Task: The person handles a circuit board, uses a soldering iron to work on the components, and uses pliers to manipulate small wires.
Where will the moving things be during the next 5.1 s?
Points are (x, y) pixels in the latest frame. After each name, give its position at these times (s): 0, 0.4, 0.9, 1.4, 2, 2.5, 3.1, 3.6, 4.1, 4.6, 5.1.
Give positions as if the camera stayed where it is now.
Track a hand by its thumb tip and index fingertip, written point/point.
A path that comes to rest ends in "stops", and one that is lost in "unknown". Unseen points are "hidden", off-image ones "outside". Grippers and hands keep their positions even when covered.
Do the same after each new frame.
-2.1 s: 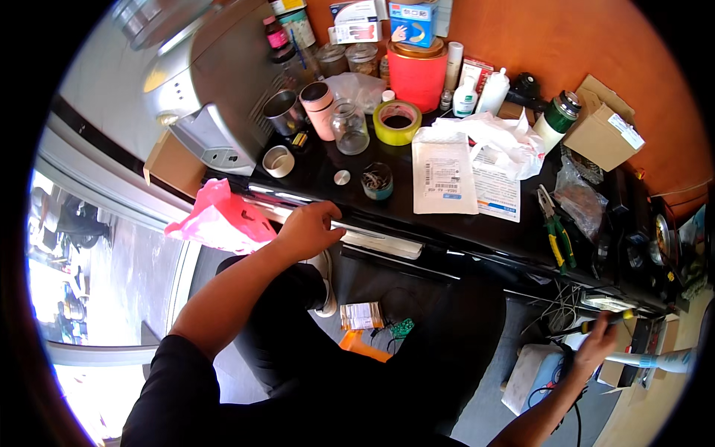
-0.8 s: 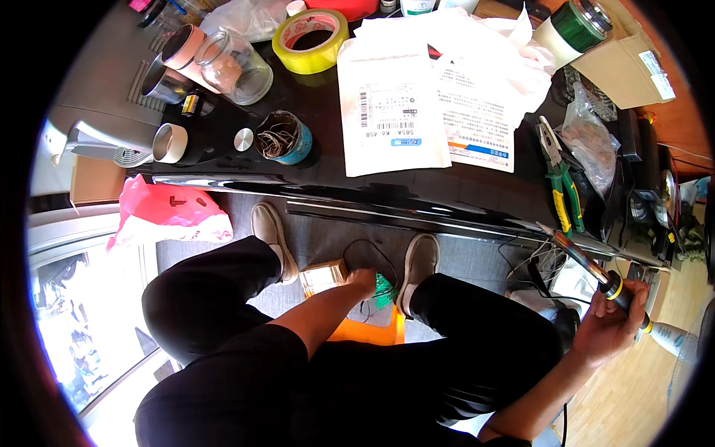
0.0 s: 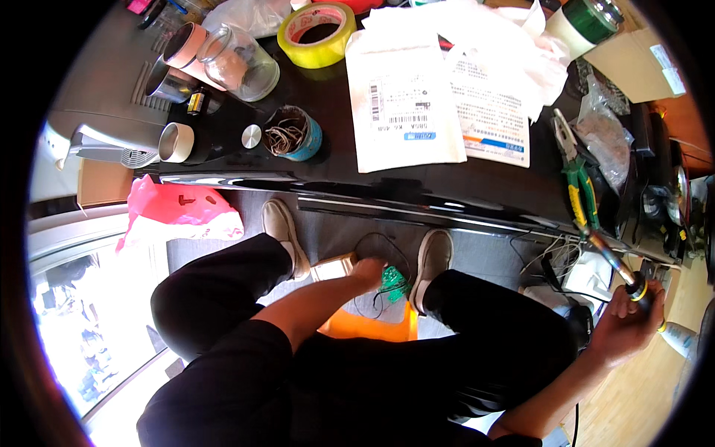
black and yellow soldering iron: (633, 284) (637, 286) (632, 272) (633, 264) (634, 261) (636, 268) (638, 268) (632, 278) (608, 289) (569, 306) (481, 323)
small open cardboard box: (333, 268) (349, 273) (331, 261) (293, 232) (272, 236) (261, 225) stops
circuit board with attached leads: (392, 283) (392, 283) (392, 283) (392, 283) (392, 283) (392, 283) (392, 283) (392, 282) (394, 286) (376, 315) (370, 400)
left hand: (379, 274)/(385, 267) (347, 284)/(353, 247) (327, 250)/(328, 226) (295, 230)/(297, 203) (270, 232)/(277, 219) (327, 267)/(326, 261) (354, 286)/(353, 284) (386, 278)/(380, 266) (389, 271)/(386, 273) (369, 299)/(369, 288) (329, 334)/(338, 344)
right hand: (663, 298)/(649, 284) (663, 298)/(653, 278) (661, 288)/(651, 270) (662, 281)/(652, 257) (660, 283)/(653, 262) (664, 280)/(654, 259) (668, 276)/(657, 255) (665, 289)/(652, 275) (660, 272)/(634, 288) (617, 266)/(594, 276) (507, 275)/(478, 285)

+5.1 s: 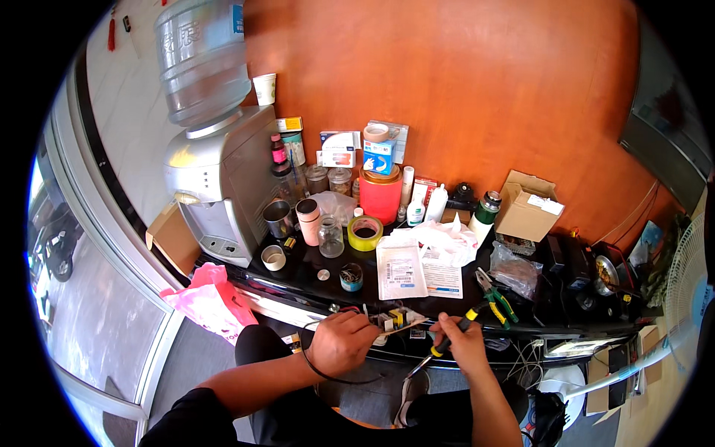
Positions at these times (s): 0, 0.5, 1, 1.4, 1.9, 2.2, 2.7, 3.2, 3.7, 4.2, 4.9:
black and yellow soldering iron: (439, 349) (418, 338) (439, 333) (436, 342) (419, 345) (413, 348) (420, 354) (407, 355) stops
circuit board with attached leads: (395, 322) (391, 313) (409, 321) (406, 332) (386, 343) (379, 343) (371, 324) (371, 316) (373, 316) (378, 316) (380, 321)
black cylindrical capacitor: hidden hidden hidden hidden (363, 325) (361, 324) (344, 308) (341, 303) (344, 303) (337, 300) (358, 304)
left hand: (370, 337)/(376, 333) (360, 338)/(372, 328) (357, 371)/(362, 364) (290, 330)/(293, 317) (364, 335)/(368, 319) (373, 335)/(369, 324) (359, 317)/(352, 305) (359, 309)/(350, 298) (360, 311)/(351, 301) (352, 306)/(351, 299) (355, 313)/(358, 296)
right hand: (443, 316)/(434, 331) (421, 311)/(416, 318) (439, 310)/(434, 318) (432, 318)/(429, 329) (406, 325)/(409, 338) (399, 327)/(402, 340) (406, 330)/(403, 336) (395, 341)/(395, 339) (397, 340)/(396, 337) (403, 333)/(401, 334) (401, 335)/(399, 335)

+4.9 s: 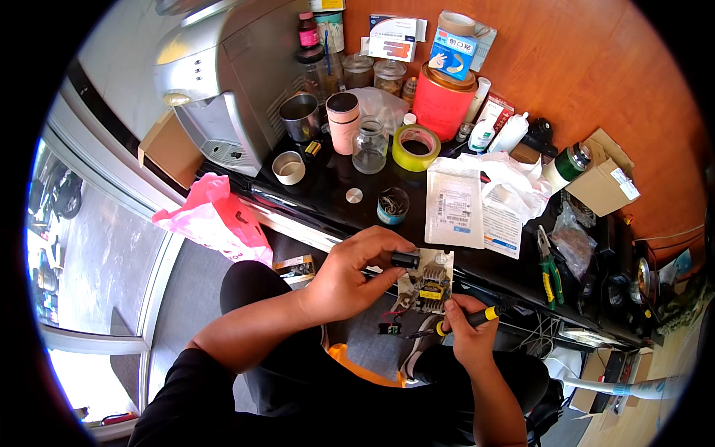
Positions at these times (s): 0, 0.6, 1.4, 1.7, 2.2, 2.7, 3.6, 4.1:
black and yellow soldering iron: (449, 326) (449, 326) (459, 332) (459, 332) (458, 331) (455, 335) (450, 337) (451, 343)
circuit board with attached leads: (426, 282) (427, 281) (423, 283) (422, 281) (422, 280) (422, 280) (415, 291) (414, 304)
black cylindrical capacitor: (404, 259) (409, 266) (415, 274) (416, 273) (413, 272) (414, 275) (407, 286) (405, 297)
left hand: (397, 272)/(407, 248) (401, 276)/(410, 256) (409, 287)/(410, 267) (408, 288)/(410, 266) (408, 288)/(407, 267) (408, 292)/(407, 269) (403, 306)/(418, 251) (401, 328)/(416, 284)
right hand: (447, 302)/(443, 300) (447, 304)/(444, 300) (439, 308)/(439, 302) (440, 306)/(441, 301) (439, 308)/(441, 301) (439, 308)/(443, 302) (433, 315)/(437, 308) (431, 322)/(435, 315)

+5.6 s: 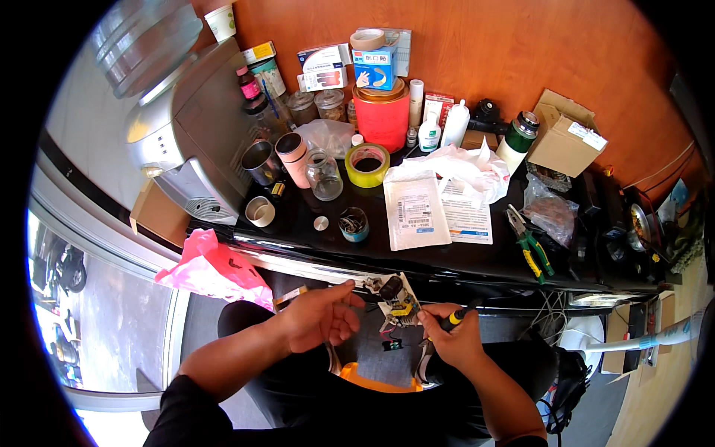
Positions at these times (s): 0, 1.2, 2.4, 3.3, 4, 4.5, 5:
black and yellow soldering iron: (449, 323) (415, 370) (421, 350) (421, 341) (511, 277) (596, 292) (478, 371)
circuit board with attached leads: (398, 302) (374, 326) (373, 329) (362, 319) (285, 290) (264, 256) (258, 244)
left hand: (350, 282)/(363, 307) (360, 316)/(362, 326) (362, 323)/(367, 335) (352, 317)/(354, 326) (262, 300)/(278, 300) (245, 272)/(259, 269) (241, 262)/(255, 256)
right hand: (420, 315)/(418, 315) (401, 345)/(400, 337) (396, 348)/(395, 334) (394, 340)/(394, 325) (558, 246)/(533, 263) (634, 274)/(608, 283) (472, 356)/(481, 365)

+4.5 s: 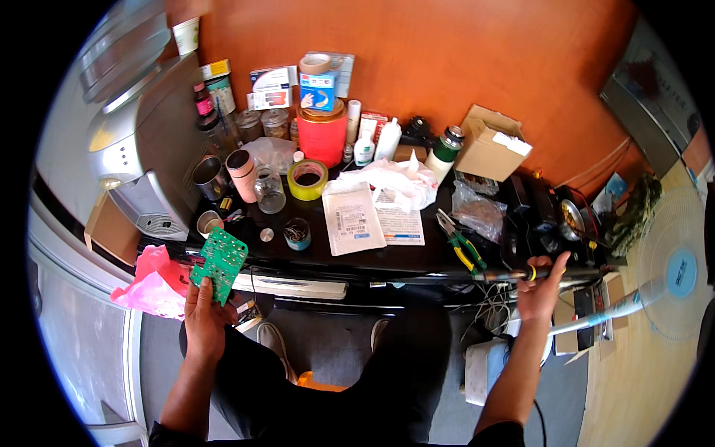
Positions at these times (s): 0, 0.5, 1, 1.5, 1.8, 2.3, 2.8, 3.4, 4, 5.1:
black and yellow soldering iron: (527, 274) (431, 366) (411, 378) hidden hidden hidden hidden hidden hidden hidden
circuit board with attached leads: (220, 265) (214, 253) (215, 243) (219, 247) (221, 255) (232, 246) (236, 242) stops
left hand: (204, 280)/(216, 277) (200, 270)/(211, 265) (204, 262)/(218, 257) (205, 262)/(216, 257) (209, 269)/(216, 261) (219, 258)/(225, 258) (221, 255)/(230, 255) (223, 254)/(233, 253) stops
right hand: (562, 254)/(538, 265) (422, 353)/(432, 360) (398, 364)/(411, 367) (408, 365)/(418, 364) (428, 323)/(429, 328) (315, 225)/(313, 218) (314, 213)/(314, 208) (302, 246)/(308, 235) (314, 216)/(313, 213) (300, 224)/(305, 223)

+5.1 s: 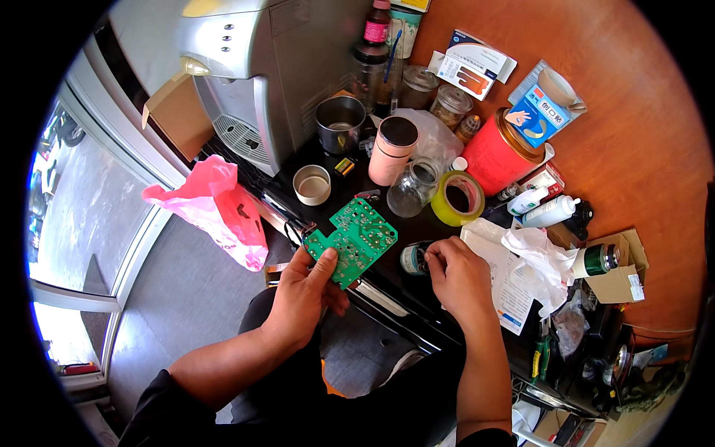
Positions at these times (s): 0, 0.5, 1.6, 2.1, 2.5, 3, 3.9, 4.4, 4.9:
circuit board with attached leads: (353, 241) (372, 207) (375, 231) (369, 233) (371, 242) (387, 250) (392, 250) stops
tangled bundle of solder wire: (422, 257) (421, 253) (423, 253) (433, 246) (445, 245) (442, 275) (427, 288) stops
left hand: (329, 250)/(338, 251) (353, 221)/(360, 221) (365, 249)/(369, 247) (357, 248)/(365, 247) (358, 256)/(364, 255) (367, 264)/(378, 262) (377, 264)/(386, 261) (379, 264)/(387, 256) (381, 264)/(387, 254)
right hand: (430, 256)/(435, 257) (429, 254)/(433, 256) (433, 245)/(432, 246) (452, 237)/(445, 240) (467, 242)/(458, 238) (466, 281)/(458, 265) (449, 286)/(439, 278) stops

